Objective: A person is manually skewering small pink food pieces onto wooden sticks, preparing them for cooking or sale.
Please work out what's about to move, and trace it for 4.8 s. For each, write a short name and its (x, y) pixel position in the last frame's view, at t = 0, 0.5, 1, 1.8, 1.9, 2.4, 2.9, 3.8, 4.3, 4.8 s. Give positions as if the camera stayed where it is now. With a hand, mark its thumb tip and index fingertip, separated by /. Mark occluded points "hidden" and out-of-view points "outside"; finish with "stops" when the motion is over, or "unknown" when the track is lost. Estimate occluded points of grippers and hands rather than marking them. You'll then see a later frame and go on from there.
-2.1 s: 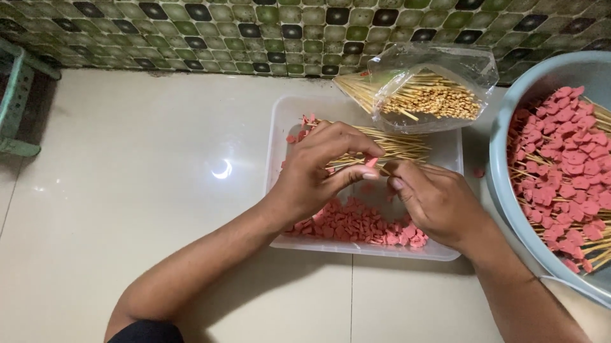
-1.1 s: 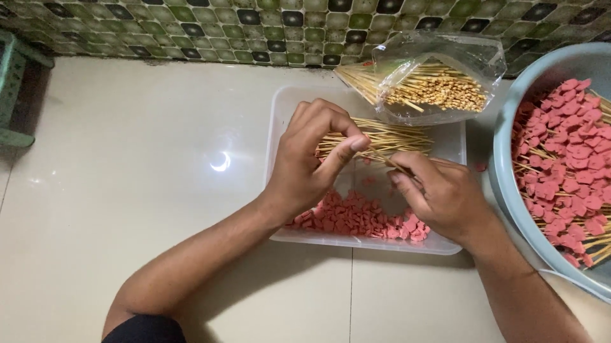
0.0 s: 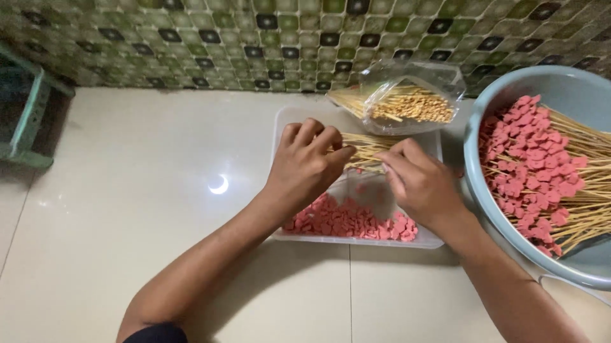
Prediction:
left hand: (345, 151)/(344, 156) (335, 135)/(335, 134) (339, 142)/(340, 133) (373, 152)/(375, 140) (370, 154)/(375, 139) (368, 151)/(377, 137) (366, 153)/(378, 135) (374, 149)/(375, 138) (375, 123)/(376, 108) (374, 117)/(363, 123)
right hand: (386, 167)/(379, 156) (382, 154)/(378, 157) (380, 163)/(375, 164) (386, 118)/(384, 99) (385, 116)/(385, 96) (387, 124)/(384, 118) (385, 117)/(386, 91) (390, 103)/(385, 108) (391, 109)/(384, 108) (388, 112)/(385, 95)

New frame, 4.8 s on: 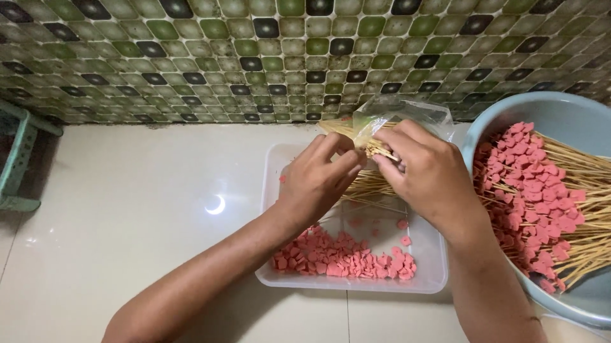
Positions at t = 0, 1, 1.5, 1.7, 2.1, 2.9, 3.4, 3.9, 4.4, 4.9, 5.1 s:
bundle of wooden skewers: (379, 152) (395, 169) (389, 178) (388, 180) (390, 188) (385, 197) (386, 219) (399, 260) (466, 269) (400, 214) (376, 209)
left hand: (363, 162)/(353, 168) (380, 172)/(382, 148) (383, 164)/(393, 163) (384, 169)/(399, 165) (388, 179)/(402, 177) (379, 177)/(388, 160) (376, 185)/(391, 177) (382, 185)/(397, 176) (389, 198)/(394, 190) (354, 227)/(354, 214) (329, 227)/(325, 220)
right hand: (378, 153)/(375, 137) (390, 167)/(388, 162) (398, 182)/(398, 157) (400, 180)/(396, 155) (382, 170)/(376, 163) (381, 182)/(372, 178) (381, 200)/(370, 195) (391, 261)/(381, 243) (440, 256)/(451, 246) (385, 218)/(381, 210) (397, 202)/(379, 195)

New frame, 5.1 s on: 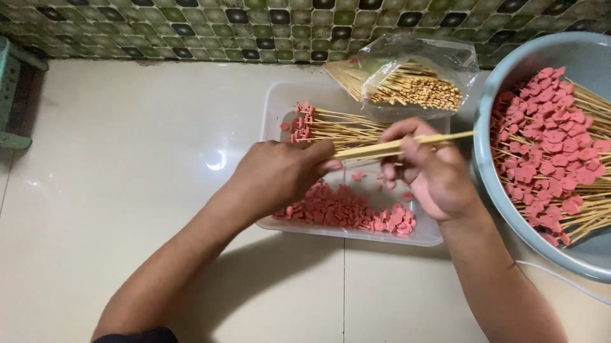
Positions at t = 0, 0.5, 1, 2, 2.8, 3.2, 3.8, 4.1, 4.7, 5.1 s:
bundle of wooden skewers: (382, 150) (350, 168) (364, 175) (364, 164) (386, 146) (381, 148) (372, 154) (373, 153) (374, 155) (382, 145)
left hand: (331, 167)/(327, 160) (318, 178)/(317, 174) (340, 172)/(338, 176) (365, 117)/(388, 110) (329, 138)/(358, 97) (325, 151)/(357, 96) (363, 157)/(378, 140) (361, 152)/(360, 140) (358, 148)/(359, 136) (349, 141)/(351, 135)
right hand: (405, 142)/(386, 137) (374, 156)/(374, 152) (384, 190)/(352, 156) (361, 173)/(361, 180) (379, 158)/(374, 166) (375, 159)/(373, 168) (370, 171)/(373, 186) (370, 171)/(347, 157) (372, 170)/(355, 170) (373, 155)/(378, 182)

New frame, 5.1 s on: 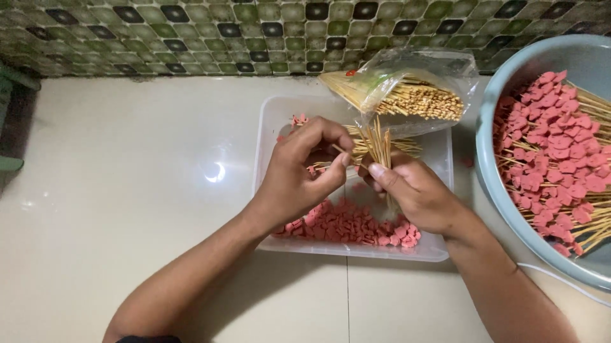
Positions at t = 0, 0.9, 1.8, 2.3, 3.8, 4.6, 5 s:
bundle of wooden skewers: (381, 157) (389, 173) (400, 178) (384, 182) (405, 154) (399, 163) (378, 168)
left hand: (346, 156)/(349, 150) (318, 153)/(332, 140) (319, 145)/(328, 143) (324, 163)/(330, 161) (348, 203)/(352, 214) (351, 210)/(355, 185) (324, 171)/(349, 146)
right hand: (373, 168)/(379, 195) (375, 160)/(357, 176) (392, 158)/(380, 172) (384, 159)/(371, 177) (450, 131)/(381, 148) (373, 167)/(365, 178) (367, 177)/(355, 194)

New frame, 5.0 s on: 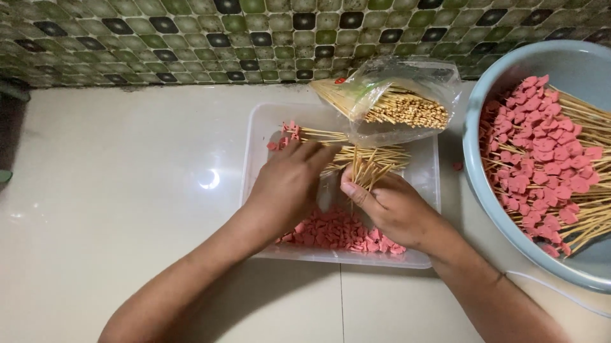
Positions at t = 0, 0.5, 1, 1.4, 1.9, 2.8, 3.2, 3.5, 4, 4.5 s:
bundle of wooden skewers: (366, 173) (375, 184) (364, 189) (344, 176) (352, 181) (377, 174) (372, 183) (366, 187) stops
left hand: (313, 178)/(337, 152) (372, 201)/(389, 171) (368, 196)/(381, 196) (356, 197)/(371, 193) (346, 184)/(353, 150) (321, 220)/(343, 216) (324, 228)/(360, 222) (326, 229)/(360, 224) (343, 240)/(356, 224) (335, 236)/(343, 232)
right hand: (354, 183)/(344, 200) (360, 202)/(345, 199) (367, 212)/(365, 216) (356, 199)/(332, 169) (363, 201)/(337, 159) (377, 196)/(364, 188) (374, 203)/(357, 195) (370, 207)/(352, 200) (372, 201)/(356, 194) (371, 202)/(356, 195)

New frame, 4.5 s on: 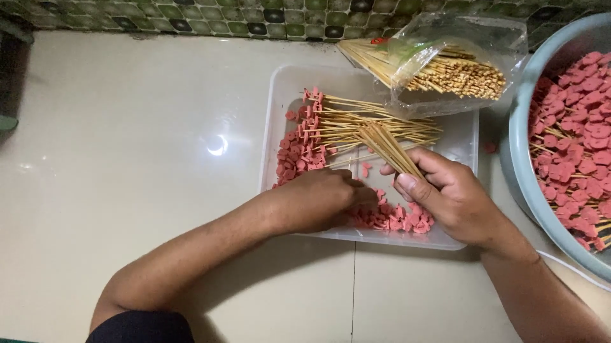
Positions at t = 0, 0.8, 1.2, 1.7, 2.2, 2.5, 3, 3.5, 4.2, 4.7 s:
bundle of wooden skewers: (397, 158) (409, 149) (414, 146) (415, 144) (415, 141) (409, 143) (405, 148) (399, 143) (378, 113) (369, 144)
wooden skewer: hidden (391, 157) (391, 154) (391, 154) (394, 156) (385, 166) (395, 141) hidden hidden hidden
left hand: (354, 213)/(363, 209) (348, 123)/(346, 112) (347, 127)/(345, 115) (353, 137)/(347, 128) (360, 143)/(366, 144) (344, 135)/(355, 145) (331, 128)/(329, 139) (331, 142)/(330, 141) (322, 114)/(328, 112) (311, 139)/(325, 128)
right hand: (401, 179)/(382, 171) (405, 173)/(402, 164) (405, 170)/(397, 159) (406, 172)/(402, 164) (409, 165)/(399, 159) (402, 166)/(393, 166) (406, 164)/(400, 155) (406, 156)/(398, 164) (384, 136)/(389, 157) (377, 166)/(376, 170)

